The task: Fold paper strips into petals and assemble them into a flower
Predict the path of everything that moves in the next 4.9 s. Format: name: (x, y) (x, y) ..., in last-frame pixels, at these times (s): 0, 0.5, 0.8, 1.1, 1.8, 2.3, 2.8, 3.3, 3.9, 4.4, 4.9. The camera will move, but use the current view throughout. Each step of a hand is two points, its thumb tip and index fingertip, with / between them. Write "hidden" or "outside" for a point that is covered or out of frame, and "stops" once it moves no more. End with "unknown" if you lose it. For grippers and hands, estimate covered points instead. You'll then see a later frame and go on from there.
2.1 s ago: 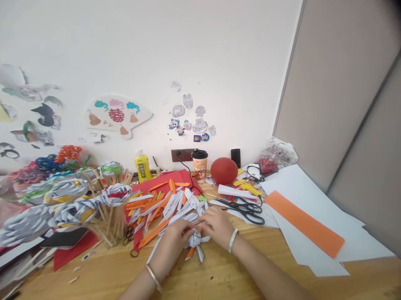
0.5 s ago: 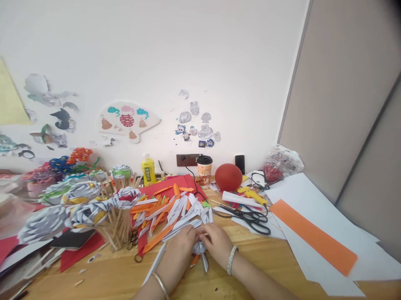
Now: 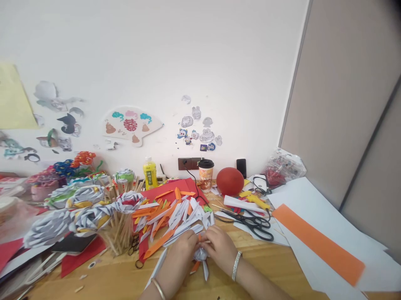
white and orange paper flower: (200, 254) (200, 255) (200, 251) (200, 251) (200, 251) (200, 251) (198, 249) (203, 243) (203, 245) (204, 247) (204, 249)
thin wooden glue stick: (205, 238) (205, 237) (205, 236) (217, 227) hidden hidden hidden hidden hidden hidden hidden
left hand: (194, 247)/(199, 249) (197, 244)/(201, 250) (197, 238)/(198, 247) (197, 240)/(197, 250) (195, 243)/(199, 250) (199, 239)/(201, 247) (195, 238)/(195, 242) (197, 237)/(200, 232) (200, 235)/(204, 226) (201, 236)/(200, 241) (202, 237)/(200, 241)
right hand: (202, 244)/(201, 245) (200, 241)/(203, 247) (209, 232)/(209, 236) (221, 227)/(219, 230) (203, 240)/(201, 241) (202, 240)/(202, 241) (203, 241)/(204, 247) (210, 231)/(206, 227) (205, 237)/(205, 236) stops

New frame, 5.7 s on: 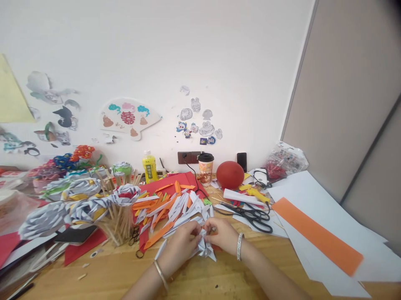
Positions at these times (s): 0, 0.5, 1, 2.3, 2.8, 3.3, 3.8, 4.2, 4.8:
white and orange paper flower: (204, 245) (204, 244) (200, 247) (198, 238) (196, 242) (198, 244) (196, 241) (197, 242) (200, 247)
left hand: (198, 236)/(201, 240) (202, 233)/(203, 234) (205, 229)/(198, 235) (197, 220)/(193, 230) (197, 222)/(192, 232) (200, 225)/(194, 233) (198, 222)/(192, 232) (200, 224)/(193, 233) (196, 226)/(196, 236)
right hand: (206, 239)/(205, 234) (204, 236)/(208, 235) (206, 237)/(202, 237) (205, 234)/(194, 230) (206, 237)/(193, 238) (208, 237)/(192, 240) (208, 237)/(194, 236) (209, 232)/(196, 230) (220, 222)/(217, 224)

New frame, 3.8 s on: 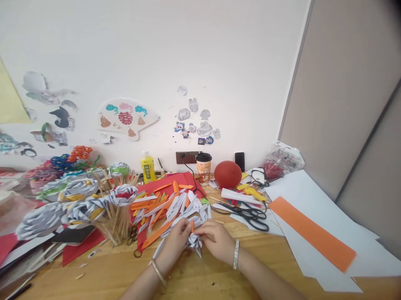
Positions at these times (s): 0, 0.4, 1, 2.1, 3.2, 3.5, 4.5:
white and orange paper flower: (194, 241) (195, 242) (197, 246) (197, 250) (198, 251) (198, 248) (199, 247)
left hand: (196, 222)/(190, 232) (198, 223)/(191, 232) (194, 226)/(194, 235) (197, 239)/(199, 243) (195, 239)/(199, 241) (193, 237)/(196, 240) (197, 235)/(200, 240)
right hand: (206, 236)/(192, 236) (206, 231)/(194, 230) (218, 221)/(215, 223) (200, 237)/(196, 241) (201, 238)/(198, 240) stops

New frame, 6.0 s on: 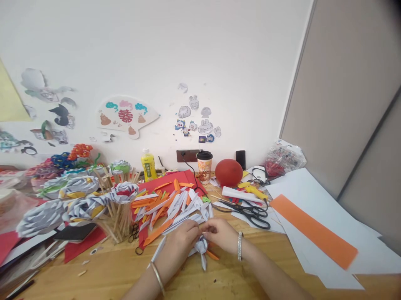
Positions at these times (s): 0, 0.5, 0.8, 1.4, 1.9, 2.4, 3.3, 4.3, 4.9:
white and orange paper flower: (201, 246) (201, 245) (199, 248) (198, 249) (198, 249) (197, 247) (198, 228) stops
thin wooden glue stick: hidden hidden hidden hidden (203, 233) (209, 222) hidden hidden hidden
left hand: (198, 235)/(201, 241) (198, 235)/(202, 240) (196, 236)/(197, 242) (195, 235)/(195, 242) (196, 234)/(195, 241) (193, 235)/(196, 240) (190, 222)/(194, 222) (197, 227)/(205, 225) (203, 236)/(204, 221)
right hand: (204, 235)/(198, 234) (204, 232)/(199, 235) (201, 235)/(199, 239) (200, 237)/(200, 239) (201, 236)/(202, 237) (213, 223)/(212, 225) (215, 211)/(195, 226) (204, 225)/(198, 227) (204, 217)/(200, 224)

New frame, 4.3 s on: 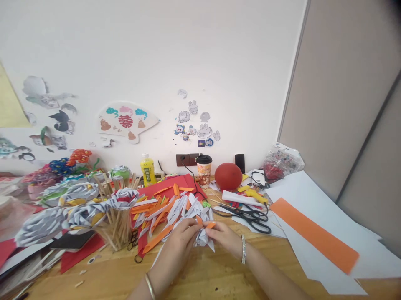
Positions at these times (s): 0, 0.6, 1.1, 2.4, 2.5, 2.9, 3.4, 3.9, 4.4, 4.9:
white and orange paper flower: (203, 235) (201, 233) (202, 233) (196, 230) (196, 231) (197, 231) (203, 236) (191, 226) (199, 229) (198, 230)
left hand: (198, 233)/(205, 230) (204, 242)/(205, 226) (201, 236)/(205, 229) (197, 233)/(198, 227) (198, 233)/(198, 229) (199, 236)/(200, 229) (200, 248)/(204, 226) (195, 229)/(191, 219) (198, 229)/(198, 223) (195, 227)/(195, 224)
right hand: (204, 230)/(198, 233) (204, 222)/(201, 229) (203, 223)/(198, 228) (200, 232)/(195, 229) (202, 232)/(195, 227) (203, 230)/(195, 227) (205, 225)/(202, 225) (204, 227)/(199, 223) (206, 225)/(205, 220) (209, 220)/(209, 221)

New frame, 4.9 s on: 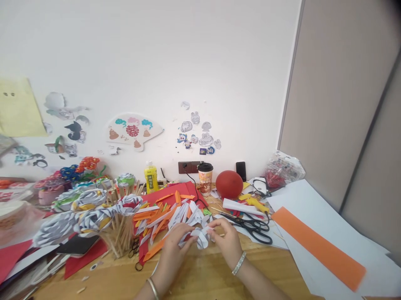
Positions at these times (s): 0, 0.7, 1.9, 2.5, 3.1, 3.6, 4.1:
white and orange paper flower: (199, 238) (198, 244) (198, 244) (196, 246) (200, 266) (200, 267) (200, 270)
left hand: (196, 235)/(195, 232) (196, 237)/(197, 230) (196, 237)/(195, 239) (200, 239)/(192, 243) (206, 253)/(199, 253) (204, 255)/(197, 256) (203, 258)/(196, 261)
right hand: (210, 229)/(210, 229) (200, 239)/(196, 233) (204, 238)/(198, 237) (202, 238)/(200, 241) (201, 254)/(207, 250) (200, 256)/(203, 253) (201, 261)/(202, 261)

